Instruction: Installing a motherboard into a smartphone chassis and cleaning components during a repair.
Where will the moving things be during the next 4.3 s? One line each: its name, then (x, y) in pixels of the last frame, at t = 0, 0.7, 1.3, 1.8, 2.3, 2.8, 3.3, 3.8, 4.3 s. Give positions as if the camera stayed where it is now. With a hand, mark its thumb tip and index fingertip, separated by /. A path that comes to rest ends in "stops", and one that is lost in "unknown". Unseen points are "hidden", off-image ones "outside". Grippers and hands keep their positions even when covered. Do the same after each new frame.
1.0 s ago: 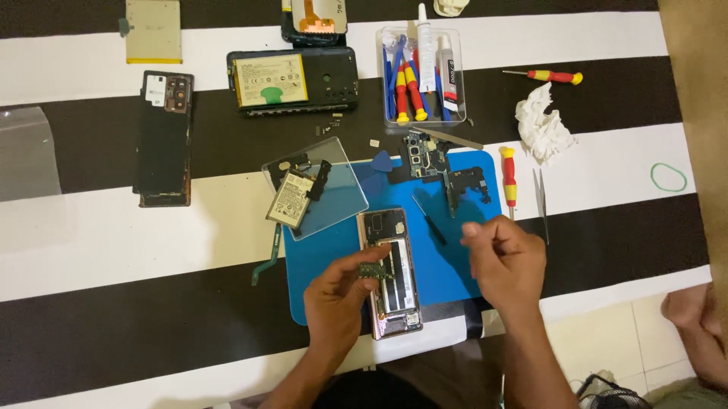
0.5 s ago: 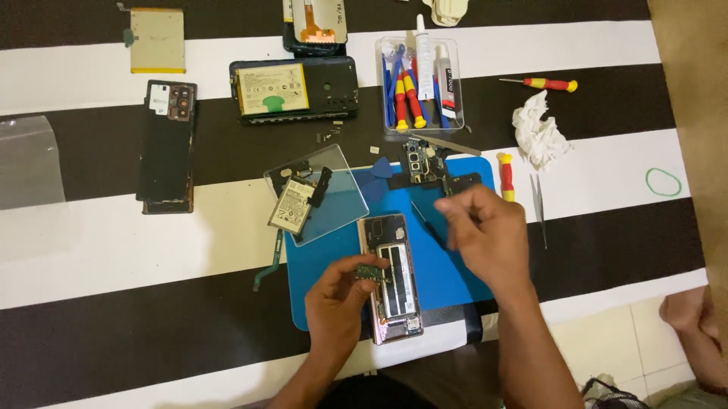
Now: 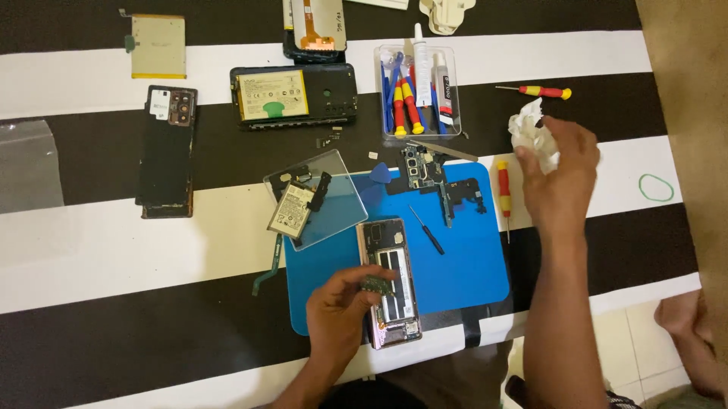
small green circuit board: (377, 285) (393, 299) (411, 316) (394, 313) (387, 305) (405, 355) (422, 318) (415, 295) hidden
crumpled white tissue: (532, 134) (511, 229) (457, 289) (431, 276) (439, 277) (484, 304) (480, 313) (451, 287) (454, 282)
left hand: (377, 291)/(377, 272) (415, 363)/(426, 335) (425, 324)/(417, 291) (408, 315)/(400, 287) (404, 310)/(397, 282) (383, 367)/(403, 325) (426, 328)/(428, 286) (424, 325)/(411, 273) (424, 319)/(417, 269)
right hand: (521, 152)/(542, 126) (550, 254)/(544, 220) (462, 340)/(465, 312) (416, 342)/(417, 310) (440, 342)/(436, 316) (513, 275)/(511, 264) (500, 317)/(502, 299) (435, 327)/(452, 297) (459, 295)/(481, 300)

